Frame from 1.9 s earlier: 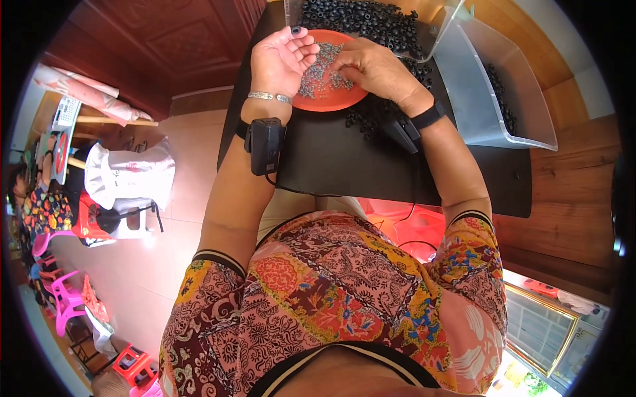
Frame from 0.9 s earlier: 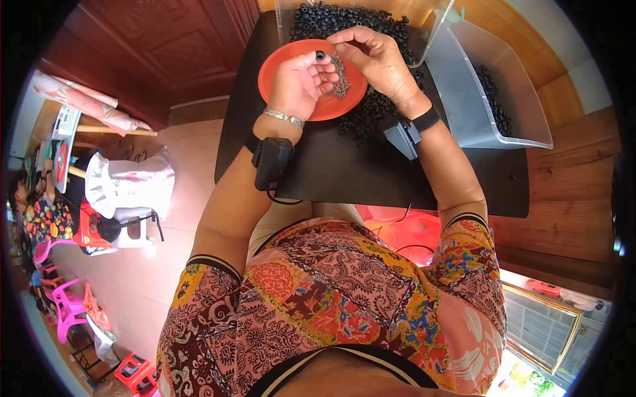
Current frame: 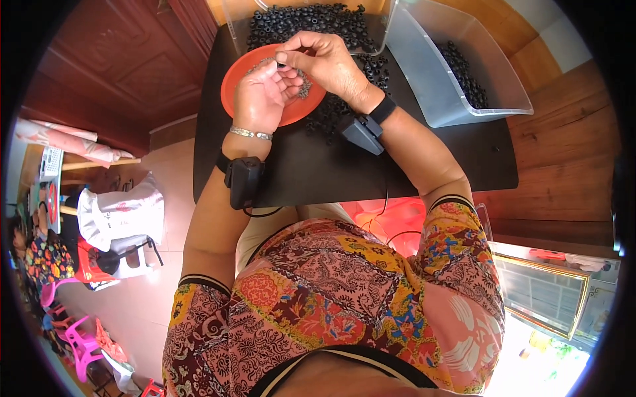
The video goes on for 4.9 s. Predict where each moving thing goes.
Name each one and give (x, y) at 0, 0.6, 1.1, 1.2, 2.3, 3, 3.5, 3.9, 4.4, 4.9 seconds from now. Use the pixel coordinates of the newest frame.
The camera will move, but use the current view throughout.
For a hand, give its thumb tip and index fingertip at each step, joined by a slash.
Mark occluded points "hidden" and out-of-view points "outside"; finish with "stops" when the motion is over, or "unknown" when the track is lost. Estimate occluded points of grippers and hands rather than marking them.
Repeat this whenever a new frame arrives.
small black plastic housing: (280, 65) (282, 58) (291, 65) (294, 65) (330, 82) (337, 93) (334, 93) (335, 93) hidden hidden
small black plastic cap: hidden hidden hidden (379, 136) (338, 76) (341, 87) (338, 90) (337, 93) hidden hidden
left hand: (272, 62)/(285, 65) (270, 57)/(288, 62) (275, 57)/(286, 65) (282, 60)/(293, 69) (315, 79)/(333, 84) (326, 85)/(342, 94) (321, 86)/(338, 89) (326, 88)/(339, 95) (296, 66)/(312, 74) (299, 69)/(313, 78)
right hand: (281, 59)/(280, 59) (308, 47)/(305, 46) (382, 138)/(383, 130) (374, 140)/(375, 127) (346, 76)/(335, 74) (349, 85)/(335, 80) (331, 105)/(333, 80) (335, 98)/(334, 85) (462, 27)/(471, 14) (372, 90)/(375, 83)

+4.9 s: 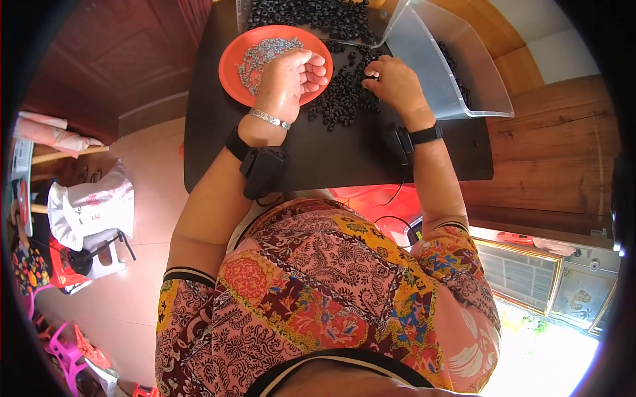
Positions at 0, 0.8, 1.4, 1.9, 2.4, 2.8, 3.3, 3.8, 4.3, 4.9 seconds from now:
small black plastic housing: (369, 77) (322, 59) (319, 62) (318, 58) (318, 60) (320, 62) (281, 42) (260, 38) (264, 38) (301, 47)
left hand: (305, 51)/(318, 62) (312, 55)/(324, 65) (307, 56)/(320, 64) (309, 54)/(319, 60) (310, 53)/(315, 61) (313, 56)/(318, 64) (275, 41)/(286, 45) (252, 36)/(267, 40) (254, 36)/(270, 41) (290, 41)/(304, 51)
right hand: (367, 79)/(370, 73) (330, 60)/(320, 52) (326, 62)/(319, 50) (323, 64)/(323, 53) (329, 63)/(331, 56) (329, 64)/(332, 58) (352, 69)/(353, 63) (299, 77)/(293, 72) (302, 66)/(299, 61) (311, 44)/(305, 46)

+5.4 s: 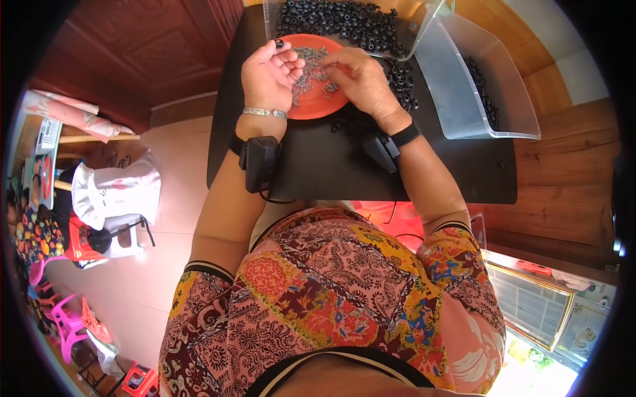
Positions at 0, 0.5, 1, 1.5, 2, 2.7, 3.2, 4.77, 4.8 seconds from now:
small black plastic housing: (279, 44) (285, 43) (284, 44) (296, 48) (329, 62) (323, 65) (328, 67) (342, 65) (342, 66)
left hand: (273, 42)/(285, 48) (277, 41)/(292, 47) (276, 43)/(290, 48) (287, 45)/(303, 53) (320, 57)/(332, 66) (316, 61)/(326, 66) (319, 61)/(329, 69) (334, 60)/(344, 72) (334, 60)/(344, 72)
right hand: (331, 69)/(327, 60) (319, 86)/(316, 80) (321, 82)/(321, 77) (326, 75)/(325, 69) (333, 55)/(331, 48) (328, 61)/(320, 60) (332, 60)/(323, 59) (389, 112)/(386, 106) (388, 111)/(385, 104)

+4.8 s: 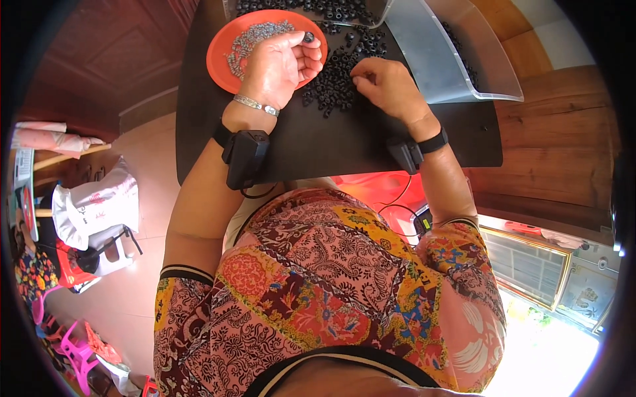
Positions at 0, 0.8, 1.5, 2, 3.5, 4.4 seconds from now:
small black plastic housing: (308, 37) (323, 49) (323, 52) (322, 53) (315, 52) hidden
small black plastic cap: hidden (335, 41) (325, 47) (326, 50) (318, 51) hidden
left hand: (299, 32)/(311, 44) (312, 43)/(327, 53) (312, 47)/(326, 58) (312, 46)/(322, 52) (303, 44)/(319, 48) (272, 31)/(287, 37)
right hand: (361, 80)/(358, 74) (343, 40)/(330, 34) (330, 51)/(324, 42) (322, 65)/(329, 42) (320, 58)/(319, 44) (338, 52)/(338, 45)

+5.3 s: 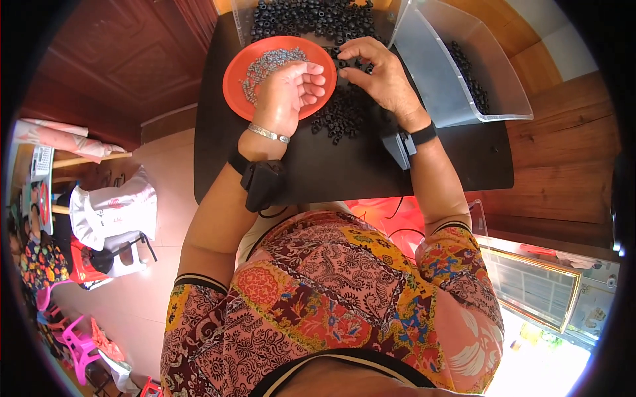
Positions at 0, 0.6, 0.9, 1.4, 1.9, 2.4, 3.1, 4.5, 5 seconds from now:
small black plastic housing: (342, 64) (329, 75) (330, 73) (332, 71) (259, 45) (262, 46) (266, 47) (269, 44) (290, 50)
left hand: (301, 64)/(316, 71) (317, 70)/(330, 72) (317, 71)/(328, 74) (321, 66)/(333, 70) (250, 46)/(265, 47) (253, 47)/(268, 48) (259, 47)/(273, 48) (261, 44)/(274, 46) (280, 50)/(294, 50)
right hand: (347, 71)/(344, 57) (332, 84)/(332, 66) (333, 82)/(334, 66) (337, 75)/(335, 63) (322, 83)/(316, 76) (307, 77)/(302, 73) (308, 75)/(302, 70) (303, 63)/(304, 58) (309, 43)/(302, 49)

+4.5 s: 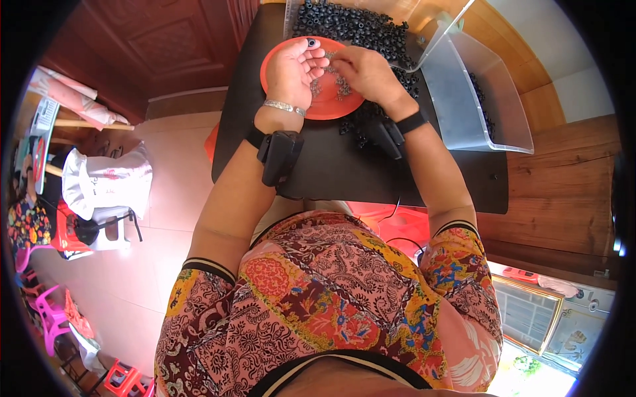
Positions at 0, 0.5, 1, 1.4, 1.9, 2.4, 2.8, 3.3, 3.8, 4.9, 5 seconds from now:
small black plastic housing: (312, 43) (330, 53) (327, 55) (340, 56) (343, 58) (351, 63) (332, 50) (333, 51) (334, 52) (355, 68) (357, 70)
left hand: (304, 41)/(316, 46) (322, 50)/(335, 54) (320, 50)/(329, 52) (333, 55)/(339, 55) (337, 57)/(344, 59) (347, 60)/(355, 66) (325, 49)/(338, 56) (322, 44)/(334, 56) (328, 51)/(339, 59) (344, 61)/(357, 70) (347, 64)/(361, 72)
right hand: (337, 68)/(338, 64) (351, 51)/(343, 55) (351, 51)/(343, 52) (356, 49)/(347, 46) (350, 57)/(344, 54) (358, 60)/(352, 56) (373, 71)/(365, 64) (369, 146)/(366, 138) (361, 145)/(361, 140) (380, 65)/(374, 56) (377, 66)/(373, 58)

